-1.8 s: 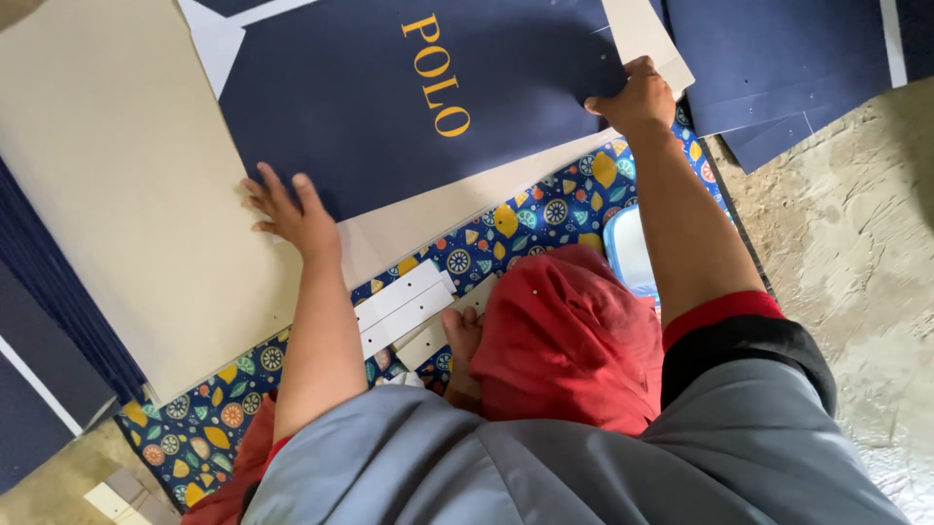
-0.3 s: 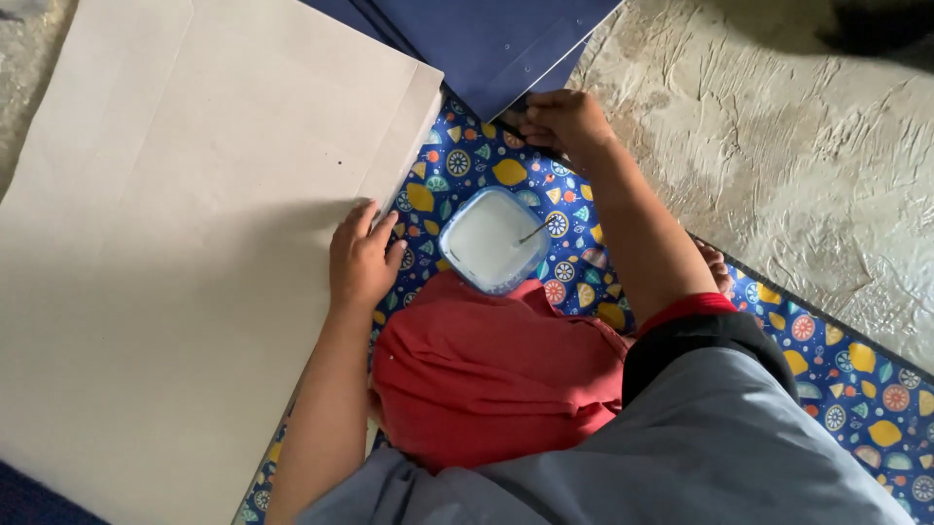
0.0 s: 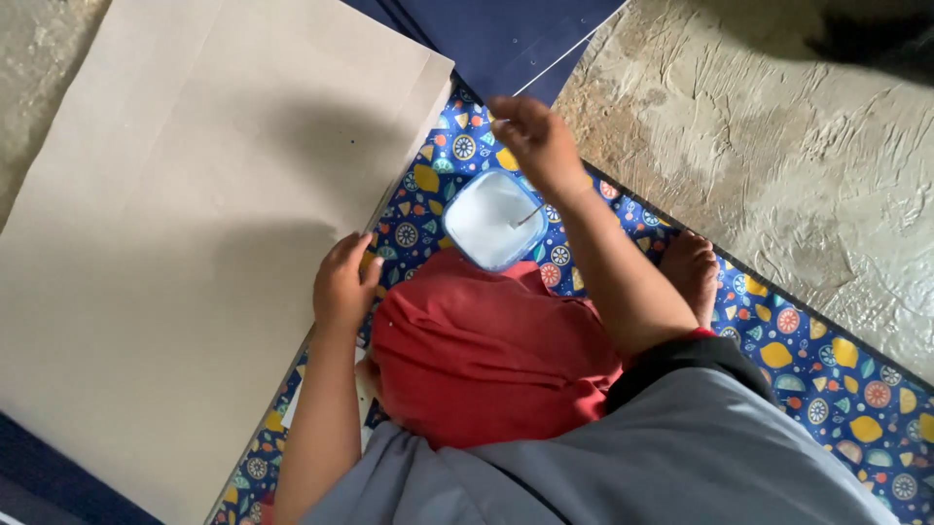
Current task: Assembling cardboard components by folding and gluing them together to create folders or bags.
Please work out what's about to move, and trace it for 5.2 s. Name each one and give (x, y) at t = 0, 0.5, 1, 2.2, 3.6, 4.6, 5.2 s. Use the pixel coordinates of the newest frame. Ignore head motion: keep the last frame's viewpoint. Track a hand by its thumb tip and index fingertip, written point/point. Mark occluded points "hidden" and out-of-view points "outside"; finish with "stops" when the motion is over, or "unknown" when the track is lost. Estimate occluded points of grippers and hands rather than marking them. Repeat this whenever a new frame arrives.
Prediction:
white two-hole card strip: hidden hidden (315, 383) (266, 417) (275, 420) outside outside
thin metal glue spoon: (528, 217) (528, 217) (528, 217) (528, 217) (415, 294) (246, 475) outside
left hand: (379, 265)/(368, 237) (330, 426)/(300, 409) (326, 412)/(303, 410) (278, 449)/(266, 436) (287, 462)/(277, 451) outside outside
right hand: (488, 136)/(484, 111) (289, 396)/(277, 390) (353, 382)/(338, 371) (506, 150)/(535, 127) (424, 269)/(435, 272) (279, 437)/(309, 444) outside

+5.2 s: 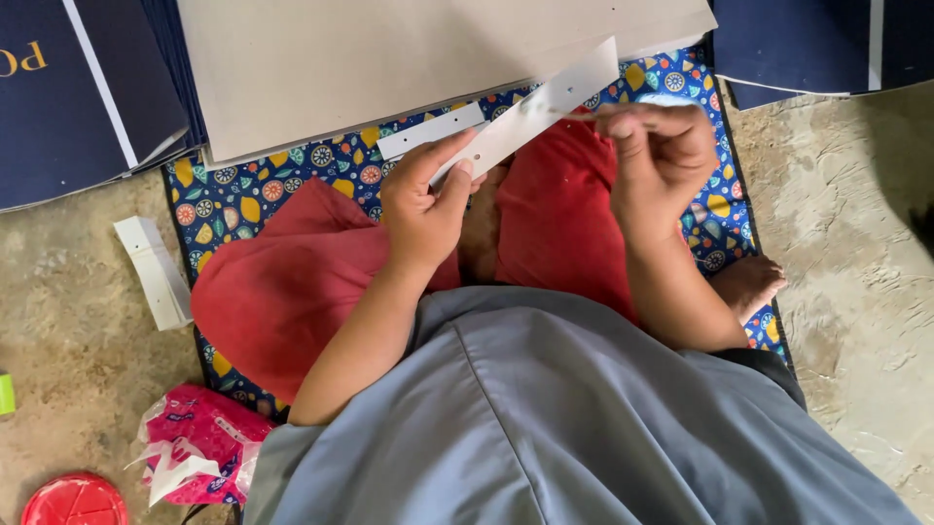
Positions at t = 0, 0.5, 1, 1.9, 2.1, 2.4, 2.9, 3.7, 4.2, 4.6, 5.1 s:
white two-hole card strip: (525, 117) (528, 107) (531, 110) (520, 111) (527, 120) (531, 116) (530, 119) (530, 150) (455, 169) (365, 86) (352, 139)
thin metal glue spoon: (579, 117) (560, 134) (567, 126) (581, 124) (598, 104) (568, 129) (637, 103) (658, 160) (665, 179) stops
large beige cardboard sheet: (409, 58) (409, 58) (409, 58) (409, 58) (409, 58) (409, 58) (409, 58) (409, 58) (409, 58) (409, 58) (312, 103)
left hand: (464, 160)/(474, 129) (457, 156)/(466, 126) (460, 159)/(469, 129) (456, 159)/(463, 129) (460, 164)/(468, 136) (463, 162)/(470, 133) (463, 163)/(467, 131) (492, 172)/(489, 151) (426, 183)/(408, 145) (261, 206)/(233, 176) (269, 216)/(260, 192)
right hand: (621, 116)/(630, 124) (602, 138)/(612, 141) (611, 134)/(619, 138) (630, 124)/(641, 126) (652, 108)/(659, 109) (603, 135)/(611, 140) (690, 99)/(703, 110) (635, 122)/(651, 89) (504, 188)/(495, 144) (395, 136)/(389, 99) (395, 170)/(386, 137)

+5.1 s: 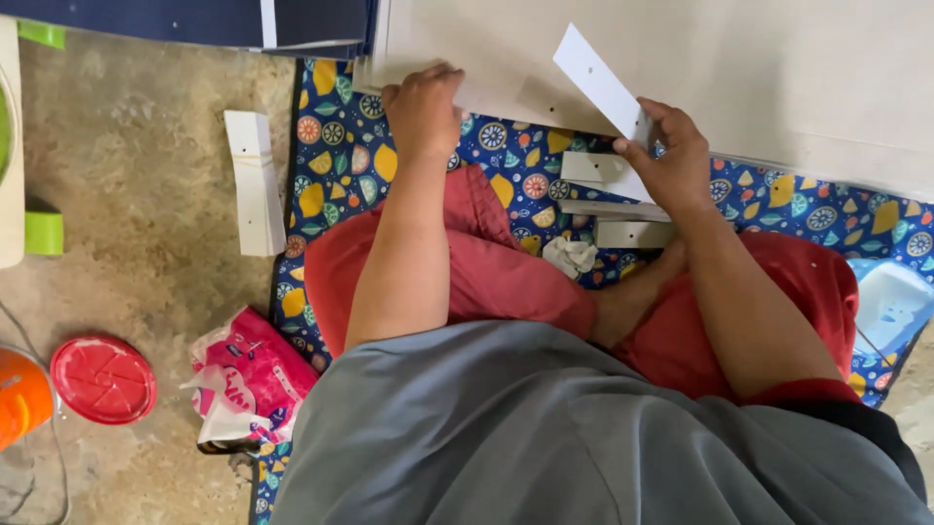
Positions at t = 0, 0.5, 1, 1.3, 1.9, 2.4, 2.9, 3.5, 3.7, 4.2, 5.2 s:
white two-hole card strip: (603, 86) (625, 77) (589, 42) (508, 62) (509, 50) (531, 97) (531, 114) (528, 115) (527, 114) (546, 84) (560, 88)
large beige cardboard sheet: (657, 73) (688, 75) (676, 76) (643, 66) (638, 76) (647, 87) (656, 90) (662, 93) (662, 94) (668, 88) (648, 96)
left hand: (453, 111)/(461, 80) (497, 67)/(418, 26) (464, 79)/(484, 80) (464, 90)/(482, 92) (468, 106)/(483, 110) (471, 127)/(478, 129) (492, 137)/(477, 120) (508, 133)/(497, 117) (500, 135)/(493, 117) (505, 116)/(464, 95) (518, 126)/(518, 78)
right hand: (622, 152)/(641, 109) (635, 146)/(648, 109) (580, 96)/(583, 68) (504, 85)/(505, 64) (518, 96)/(523, 67) (565, 134)/(576, 95) (561, 150)/(571, 108) (559, 148)/(569, 105) (558, 150)/(569, 107) (552, 138)/(580, 94) (569, 133)/(570, 102)

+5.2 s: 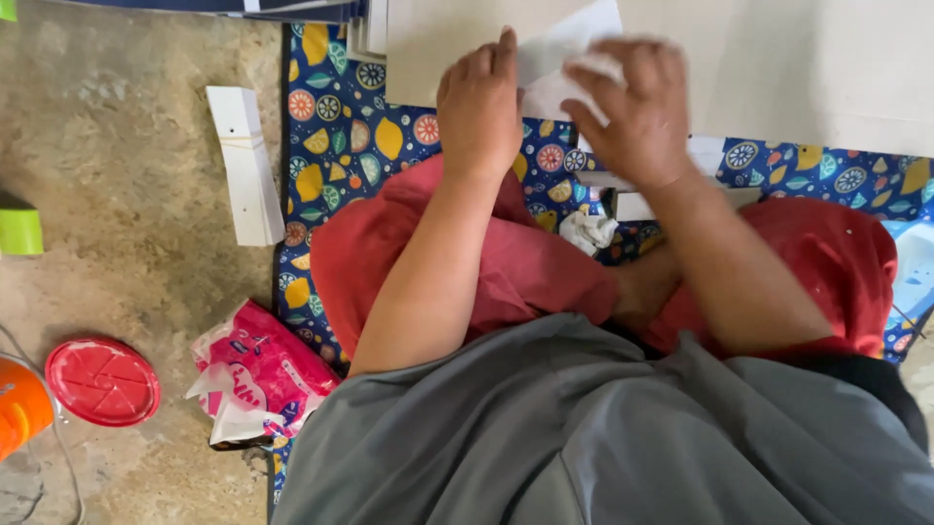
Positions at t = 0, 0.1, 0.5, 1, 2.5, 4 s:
white two-hole card strip: (558, 47) (534, 74) (520, 78) (504, 100) (505, 110) (504, 114)
left hand: (509, 90)/(507, 32) (507, 89)/(515, 37) (455, 96)/(469, 24) (442, 89)/(411, 57) (443, 97)/(410, 64) (445, 102)/(413, 67)
right hand: (567, 103)/(568, 70) (578, 101)/(573, 43) (567, 113)/(567, 65) (554, 128)/(551, 79) (573, 132)/(575, 96) (575, 123)/(568, 103)

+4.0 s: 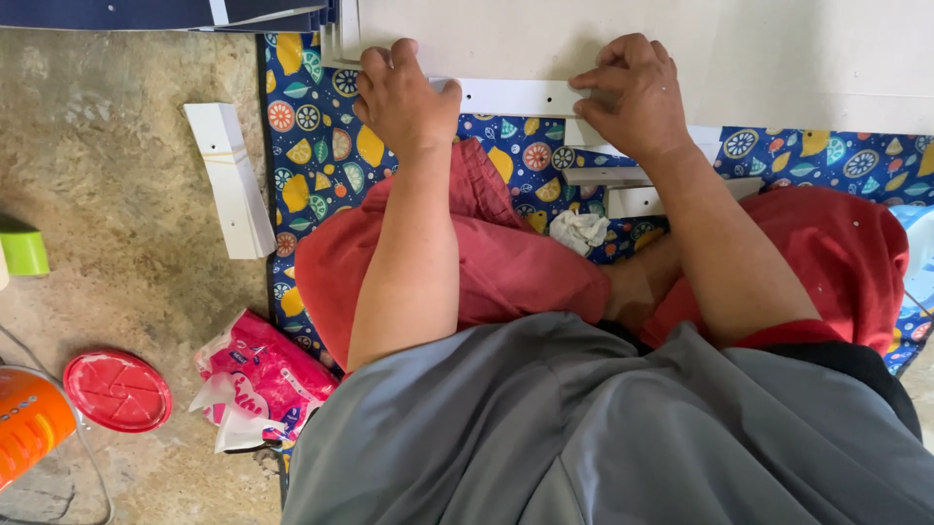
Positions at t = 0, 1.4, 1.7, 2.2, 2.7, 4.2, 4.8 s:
white two-hole card strip: (509, 98) (514, 96) (514, 97) (517, 96) (524, 98) (529, 118) (535, 86)
large beige cardboard sheet: (671, 63) (671, 63) (671, 63) (671, 63) (721, 76) (720, 71) (750, 49)
left hand: (447, 85)/(413, 49) (452, 78)/(415, 45) (452, 79)/(417, 44) (454, 75)/(420, 40) (453, 95)/(471, 96) (470, 89)/(433, 72) (473, 48)/(455, 42)
right hand: (585, 107)/(578, 85) (587, 105)/(580, 84) (588, 106)/(581, 85) (592, 103)/(567, 90) (599, 96)/(573, 77) (530, 101)/(530, 86) (554, 90)/(548, 53)

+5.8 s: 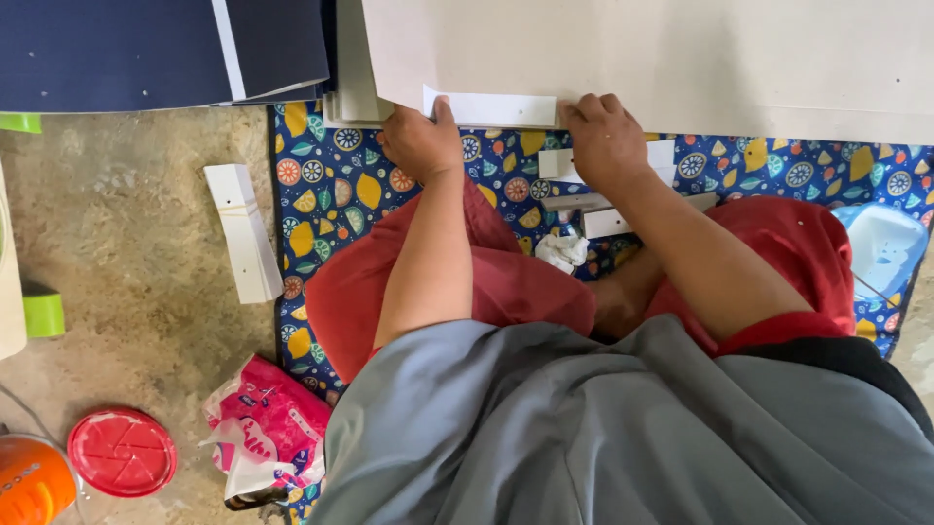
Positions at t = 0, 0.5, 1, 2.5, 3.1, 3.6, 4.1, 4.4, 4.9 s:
white two-hole card strip: (490, 109) (511, 29) stops
large beige cardboard sheet: (654, 67) (754, 73) stops
stack of card strips: (584, 201) (635, 200) (670, 176) (593, 188) (575, 178) (555, 175) (554, 113) (493, 107) (493, 107)
white two-hole card strip: hidden hidden hidden hidden hidden (602, 170) (726, 114) (763, 202) (923, 231)
left hand: (439, 101)/(415, 105) (414, 83)/(355, 92) (582, 149)/(552, 103) (581, 166)/(568, 92) (582, 169)/(571, 91) (574, 165)/(565, 89) (567, 144)/(552, 96) (716, 170)/(736, 170) (871, 252)/(878, 213)
right hand: (580, 133)/(566, 107) (611, 176)/(613, 155) (606, 162)/(608, 153) (601, 188)/(592, 165) (601, 187)/(593, 165) (611, 158)/(597, 152) (747, 124)/(743, 103) (809, 231)/(824, 214) (833, 280)/(878, 288)

